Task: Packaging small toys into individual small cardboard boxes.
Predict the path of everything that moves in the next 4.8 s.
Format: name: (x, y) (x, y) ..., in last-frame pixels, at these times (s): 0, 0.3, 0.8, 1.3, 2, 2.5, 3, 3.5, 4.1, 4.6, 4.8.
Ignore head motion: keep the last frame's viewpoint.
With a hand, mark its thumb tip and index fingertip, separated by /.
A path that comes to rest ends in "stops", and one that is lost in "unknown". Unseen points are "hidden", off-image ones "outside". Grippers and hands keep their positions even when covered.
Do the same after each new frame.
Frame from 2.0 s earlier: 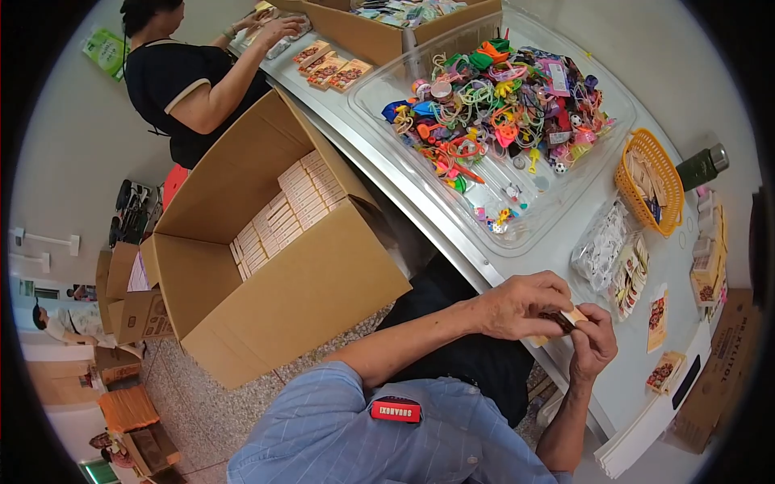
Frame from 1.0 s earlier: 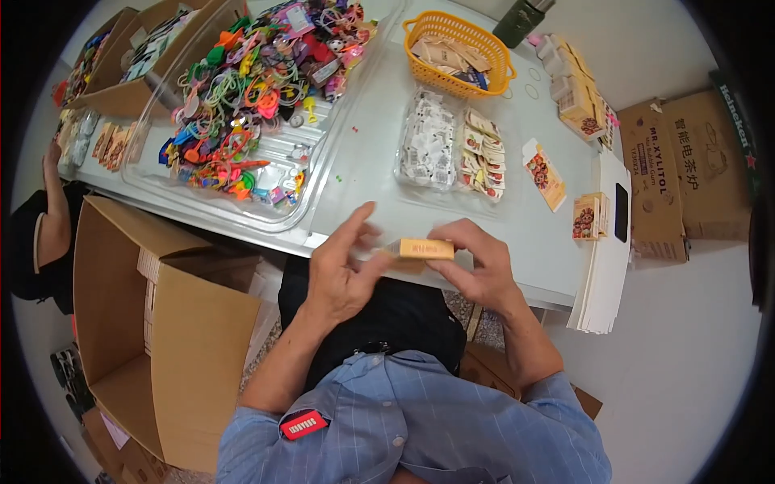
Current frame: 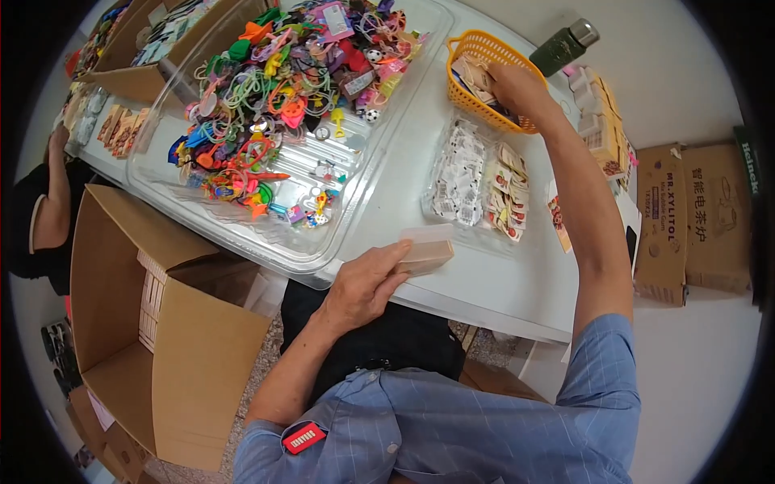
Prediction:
flat tan printed packet: hidden (536, 80) (440, 220) (428, 246) (430, 241) stops
small red and cream sachet: hidden hidden hidden hidden hidden (519, 189) (493, 195) hidden hidden hidden hidden
left hand: (404, 280)/(409, 246) (407, 275)/(411, 233) (407, 274)/(407, 226) stops
right hand: (493, 78)/(497, 73) (548, 79)/(549, 58) (464, 223)/(472, 200) (459, 240)/(455, 218) (507, 188)/(511, 172) (513, 188)/(515, 181) (508, 205)/(507, 198) (488, 196)/(489, 184) (474, 183)/(481, 183) stops

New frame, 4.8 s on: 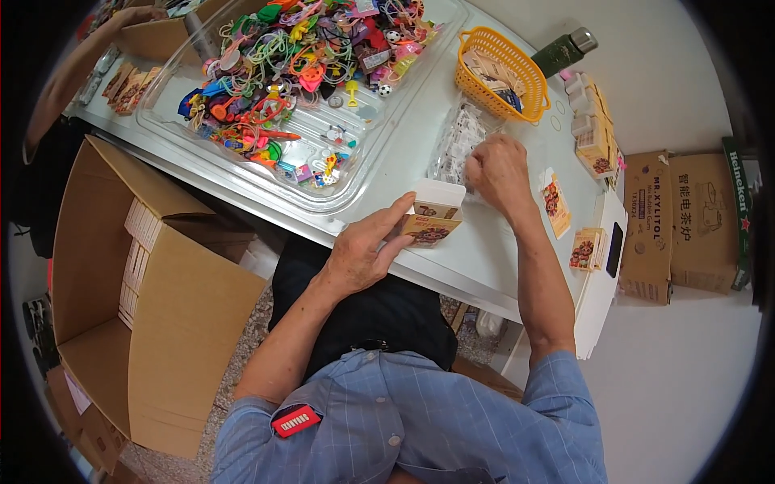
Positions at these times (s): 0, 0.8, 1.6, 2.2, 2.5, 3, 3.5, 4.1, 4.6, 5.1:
small white clear-wrapped packet: hidden (476, 172) (435, 207) (437, 198) (428, 207) hidden hidden hidden hidden hidden
tiny toy trinket: hidden hidden hidden hidden hidden (315, 98) (324, 98) (332, 97) (452, 207) (435, 206)
left hand: (408, 244)/(411, 194) (408, 244)/(410, 194) (409, 244)/(409, 192) (411, 243)/(412, 192) (410, 243)/(411, 193) (411, 243)/(410, 193) (415, 246)/(420, 201) (416, 248)/(422, 205) (408, 246)/(411, 202) (405, 247)/(407, 200)
right hand: (475, 161)/(478, 164) (477, 156)/(480, 158) (454, 213)/(451, 205) (466, 201)/(469, 192) (461, 214)/(441, 210) (418, 120)/(409, 92) (349, 124)/(345, 118) (351, 99)/(349, 97) (449, 195)/(453, 191) (437, 200)/(442, 192)

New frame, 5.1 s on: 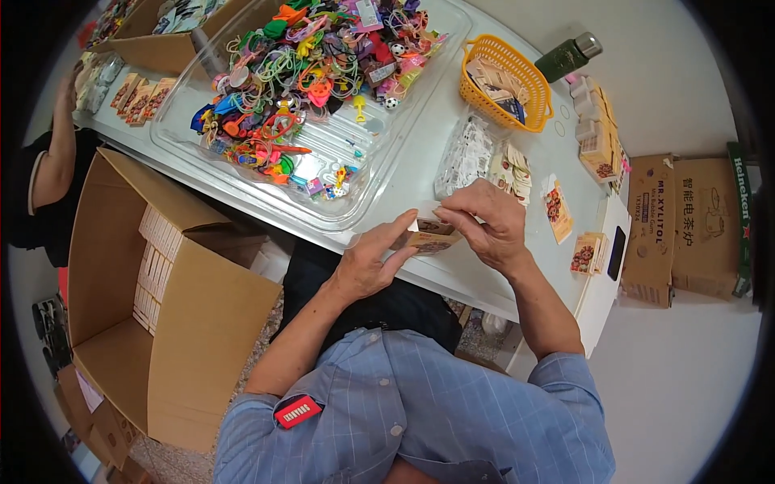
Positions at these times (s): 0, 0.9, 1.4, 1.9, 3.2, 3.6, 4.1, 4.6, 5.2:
small orange printed cardboard box: (434, 237) (436, 236) (438, 238) (432, 244) (431, 260) (428, 259) (432, 261) (446, 254) (591, 252)
left hand: (412, 254)/(413, 210) (410, 250)/(407, 218) (410, 247)/(417, 230) (409, 239)/(415, 218) (420, 234)/(428, 226) (417, 236)/(426, 228) (416, 244)/(425, 232) (410, 246)/(413, 224) (410, 241)/(410, 225)
right hand: (441, 214)/(446, 207) (453, 228)/(446, 220) (449, 228)/(443, 216) (443, 248)/(443, 229) (447, 242)/(440, 230) (449, 242)/(441, 230) (445, 248)/(439, 234) (436, 265)/(457, 231) (580, 246)/(604, 234)

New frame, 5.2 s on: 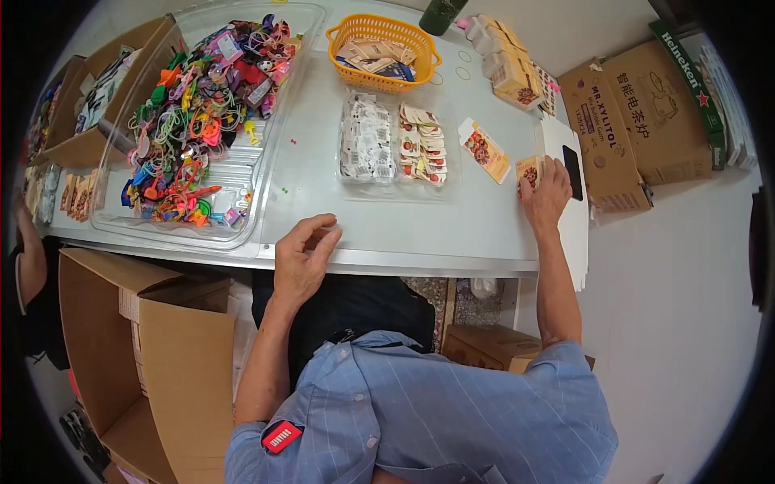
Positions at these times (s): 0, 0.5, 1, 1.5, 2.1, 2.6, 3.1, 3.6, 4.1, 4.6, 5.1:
small orange printed cardboard box: (484, 151) (477, 156) (472, 209) (347, 248) (346, 232) (356, 251) (347, 238) (353, 239) (351, 244) stops
left hand: (336, 235)/(332, 220) (333, 238)/(329, 224) (379, 263)/(357, 194) (366, 253)/(347, 215) (335, 239)/(326, 217) (344, 240)/(341, 216) (339, 219)/(343, 199) (345, 239)/(348, 214) (347, 232)/(353, 217) (350, 233)/(355, 220) (342, 240)/(352, 224)
right hand: (526, 177)/(547, 156) (474, 169)/(488, 133) (489, 197)/(482, 196) (362, 255)/(345, 257) (367, 230)/(367, 199) (370, 235)/(371, 215) (371, 222)/(371, 210) (373, 230)/(368, 211) (373, 232)/(366, 220) (374, 229)/(368, 221) (374, 242)/(366, 227)

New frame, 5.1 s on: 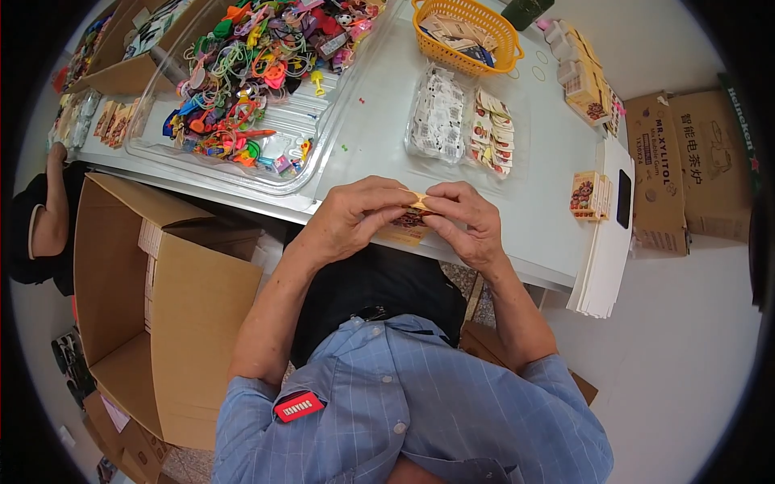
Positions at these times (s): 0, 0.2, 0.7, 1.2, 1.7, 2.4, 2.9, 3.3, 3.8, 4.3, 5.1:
small orange printed cardboard box: (408, 218) (409, 216) (407, 214) (412, 187) (413, 185) (431, 187) (437, 184) stops
flat tan printed packet: hidden hidden hidden (454, 31) (487, 15) (444, 172) (438, 180) stops
small red and cream sachet: hidden hidden hidden hidden hidden hidden hidden hidden hidden (487, 132) (437, 182)
left hand: (398, 211)/(412, 197) (399, 212)/(402, 184) (390, 201)/(392, 179) (396, 215)/(393, 186) (388, 211)/(401, 181) (402, 210)/(405, 174) (405, 209)/(412, 169) stops
right hand: (431, 220)/(427, 203) (430, 222)/(424, 206) (425, 260)/(418, 259) (445, 22)/(468, 17) (524, 12)/(505, 16) (480, 164)/(471, 150) (479, 165)/(471, 146) (502, 118)/(503, 114) (505, 123)/(508, 114) (492, 140)/(489, 130) (464, 160)/(461, 143)

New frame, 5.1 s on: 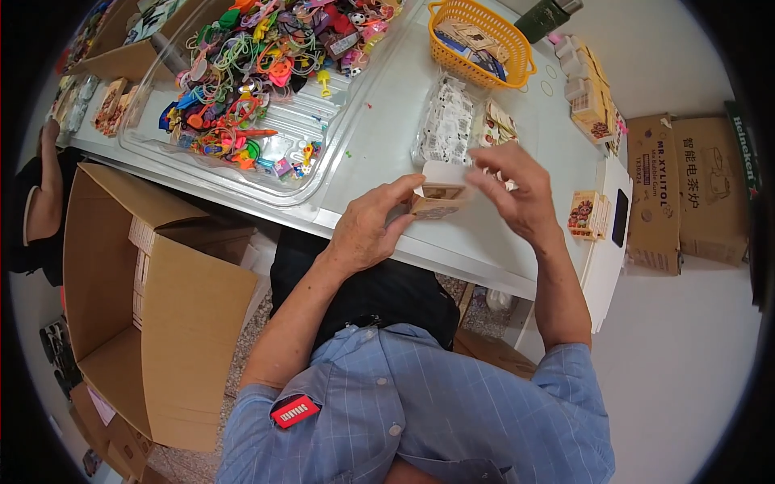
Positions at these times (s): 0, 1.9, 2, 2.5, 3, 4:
pink balloon: hidden hidden hidden hidden (327, 14) (429, 177)
right hand: (472, 176)/(471, 159) (464, 122)/(465, 109) (393, 78)/(391, 59) (284, 67)/(278, 67) (332, 6)/(328, 10) (458, 198)/(436, 178)

